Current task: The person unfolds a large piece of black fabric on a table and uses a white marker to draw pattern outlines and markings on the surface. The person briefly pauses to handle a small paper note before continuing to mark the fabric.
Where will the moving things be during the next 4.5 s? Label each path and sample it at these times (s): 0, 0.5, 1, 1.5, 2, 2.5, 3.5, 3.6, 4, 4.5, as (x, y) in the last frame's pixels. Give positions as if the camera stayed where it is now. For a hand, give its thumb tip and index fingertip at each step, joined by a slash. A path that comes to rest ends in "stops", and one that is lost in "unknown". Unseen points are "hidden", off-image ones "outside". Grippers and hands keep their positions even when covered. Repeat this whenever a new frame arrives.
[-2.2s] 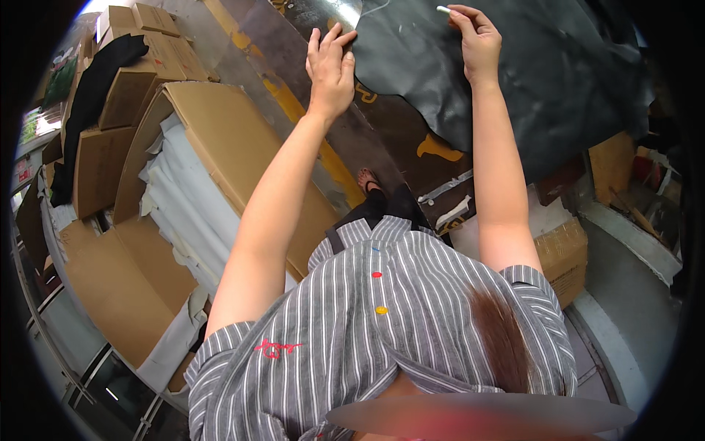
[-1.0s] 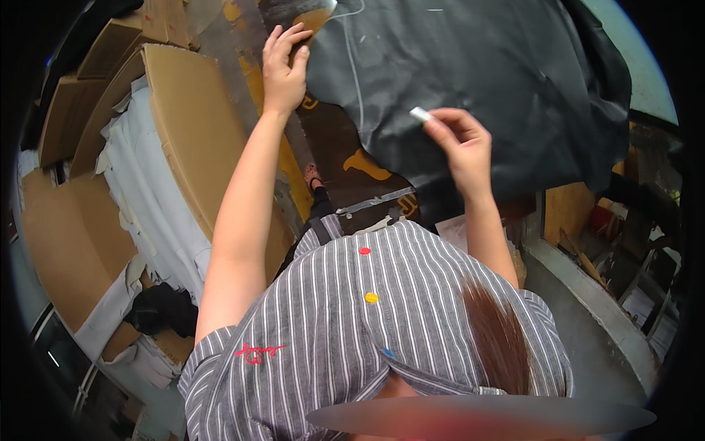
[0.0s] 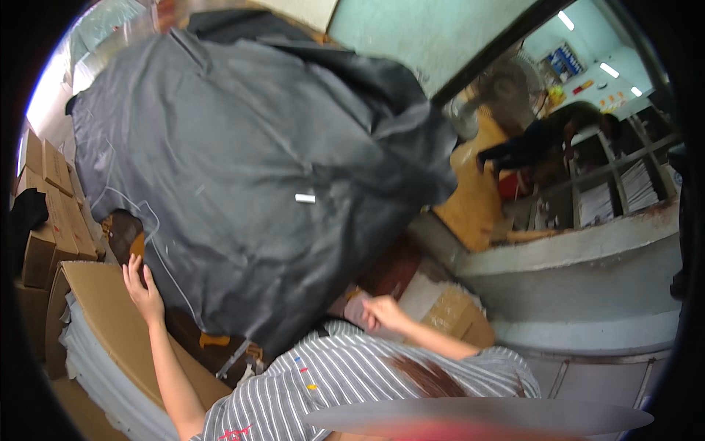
pink banknote: hidden hidden hidden hidden (431, 219) (382, 257) (560, 215) (551, 203) (563, 207) (561, 183)
pale folded banknotes: hidden hidden hidden hidden (424, 240) (352, 276) (443, 253) (446, 250) (433, 262) hidden
left hand: (143, 269)/(137, 259) (147, 264)/(140, 255) (150, 261)/(141, 252) (154, 256)/(145, 247) (222, 277)/(219, 263) (346, 272)/(352, 271) (443, 247)/(437, 247) (447, 245)/(441, 243) (434, 256)/(433, 256) (428, 254)/(427, 255)
right hand: (361, 304)/(362, 316) (359, 326)/(358, 325) (352, 317)/(352, 316) (376, 325)/(372, 319) (444, 211)/(427, 223) (399, 234)/(384, 250) (565, 211)/(569, 210) (557, 201)/(564, 199) (569, 204)/(566, 207) (548, 183)/(556, 183)

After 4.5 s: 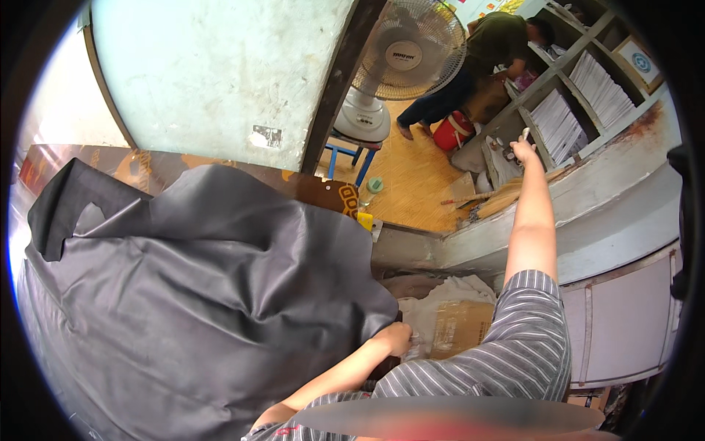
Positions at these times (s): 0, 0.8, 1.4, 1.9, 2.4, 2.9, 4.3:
pink banknote: (524, 135) (516, 148) (525, 138) (517, 125) (511, 127) (498, 133) (502, 137)
right hand: (509, 142)/(517, 135) (520, 140)/(521, 139) (506, 144)/(518, 139) (506, 129)/(514, 124) (512, 124)/(510, 119) (501, 126)/(508, 126) (505, 120)/(512, 122)

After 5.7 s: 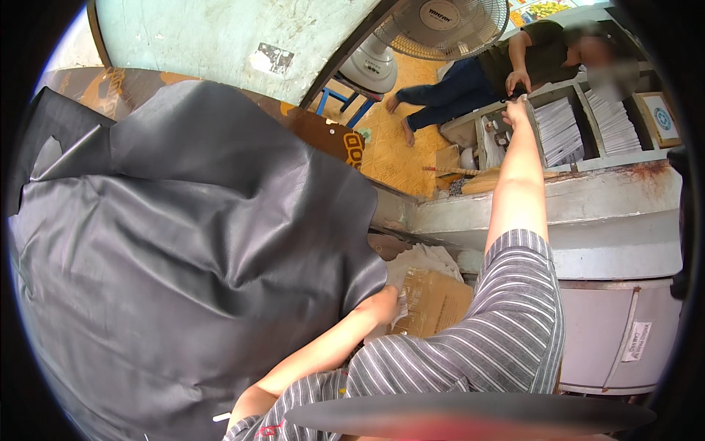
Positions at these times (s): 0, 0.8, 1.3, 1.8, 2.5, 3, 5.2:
white chalk stick: (221, 417) (221, 417) (221, 417) (221, 417) (221, 417) (221, 417) outside
pale folded banknotes: hidden (416, 263) (425, 287) hidden hidden hidden hidden
left hand: (396, 306)/(394, 302) (414, 265)/(402, 254) (425, 291)/(420, 280) outside outside outside outside
right hand: (511, 104)/(526, 98) (479, 109)/(471, 113) (430, 285)/(427, 277) (385, 343)/(383, 339) (332, 368)/(333, 363) (335, 371)/(336, 367) outside

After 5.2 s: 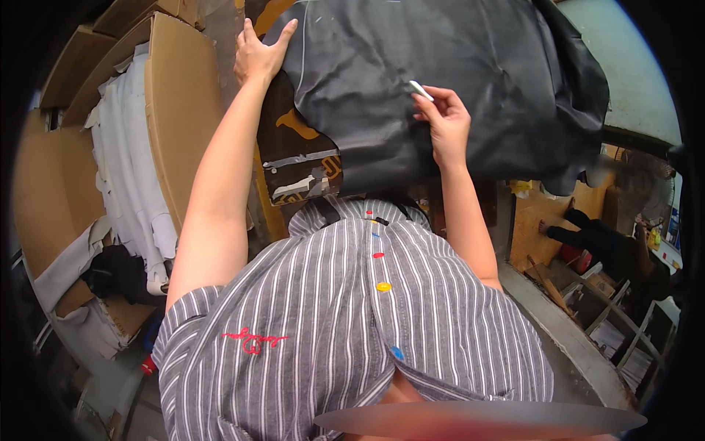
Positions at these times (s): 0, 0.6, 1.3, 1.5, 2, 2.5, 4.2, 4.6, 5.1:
white chalk stick: (421, 90) (365, 64) (319, 81) (318, 67) (362, 64) (370, 50) (476, 72) (480, 45) outside
large black leather sheet: (441, 50) (441, 50) (441, 50) (441, 50) (441, 50) (441, 50) (441, 50) (432, 20) (415, 3)
right hand: (419, 96)/(422, 89) (373, 68)/(377, 64) (329, 85)/(333, 81) (326, 73)/(331, 70) (371, 67)/(370, 67) (380, 53)/(382, 55) (484, 72)/(486, 72) (483, 51)/(482, 49) outside

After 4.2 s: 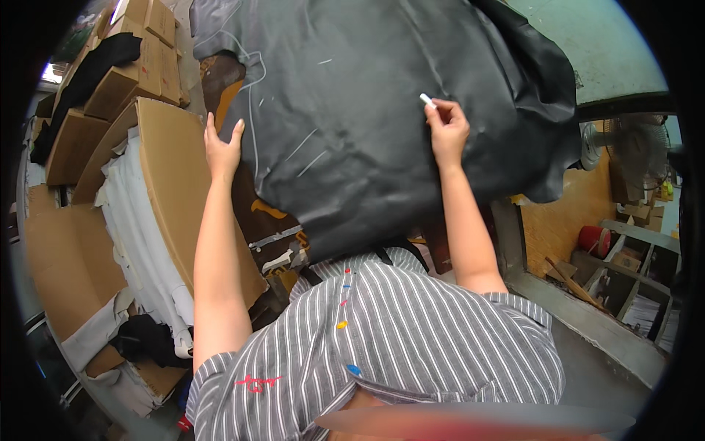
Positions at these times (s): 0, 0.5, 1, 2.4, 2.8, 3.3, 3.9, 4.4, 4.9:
white chalk stick: (427, 101) (421, 74) outside (357, 39) (424, 74) outside outside (440, 44) (417, 28)
large black leather sheet: (386, 72) (376, 59) (359, 44) (368, 67) (378, 58) (373, 51) (375, 63) (383, 77) (378, 56)
left hand: (242, 116)/(208, 107) (211, 145)/(205, 152) (212, 153)/(212, 170) (209, 145)/(202, 164) (209, 149)/(204, 164) (209, 151)/(211, 171) (207, 156)/(206, 172) (207, 147)/(203, 166) (212, 140)/(203, 158)
right hand: (435, 99)/(439, 97) (429, 77)/(428, 75) outside (365, 39)/(366, 39) (432, 76)/(434, 75) outside outside (444, 44)/(445, 44) (424, 29)/(423, 28)

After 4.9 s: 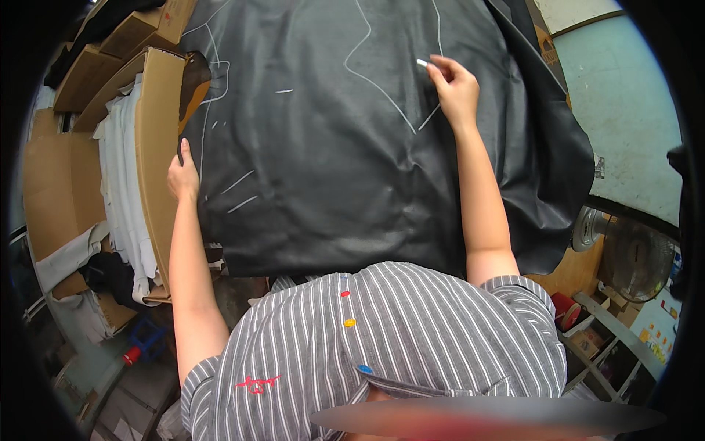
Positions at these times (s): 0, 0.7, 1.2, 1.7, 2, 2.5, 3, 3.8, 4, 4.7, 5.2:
white chalk stick: (423, 63) (416, 90) (410, 117) (370, 106) (354, 83) (337, 102) (324, 100) (393, 112) (384, 99) (316, 164) (376, 164)
large black leather sheet: (363, 88) (358, 112) (368, 119) (361, 105) (358, 102) (345, 104) (351, 107) (360, 110) (357, 113) (364, 120) (359, 108)
left hand: (184, 139)/(179, 149) (187, 138)/(176, 147) (202, 132)/(183, 138) (186, 122)/(194, 138) (188, 122)/(192, 144) (188, 125)/(191, 146) unknown
right hand: (429, 67)/(431, 65) (422, 98)/(421, 93) (418, 120)/(410, 117) (378, 105)/(380, 104) (358, 85)/(364, 84) (340, 101)/(346, 97) (327, 100)/(333, 97) (399, 120)/(400, 120) (389, 102)/(391, 108) (323, 172)/(330, 171) (381, 173)/(382, 177)

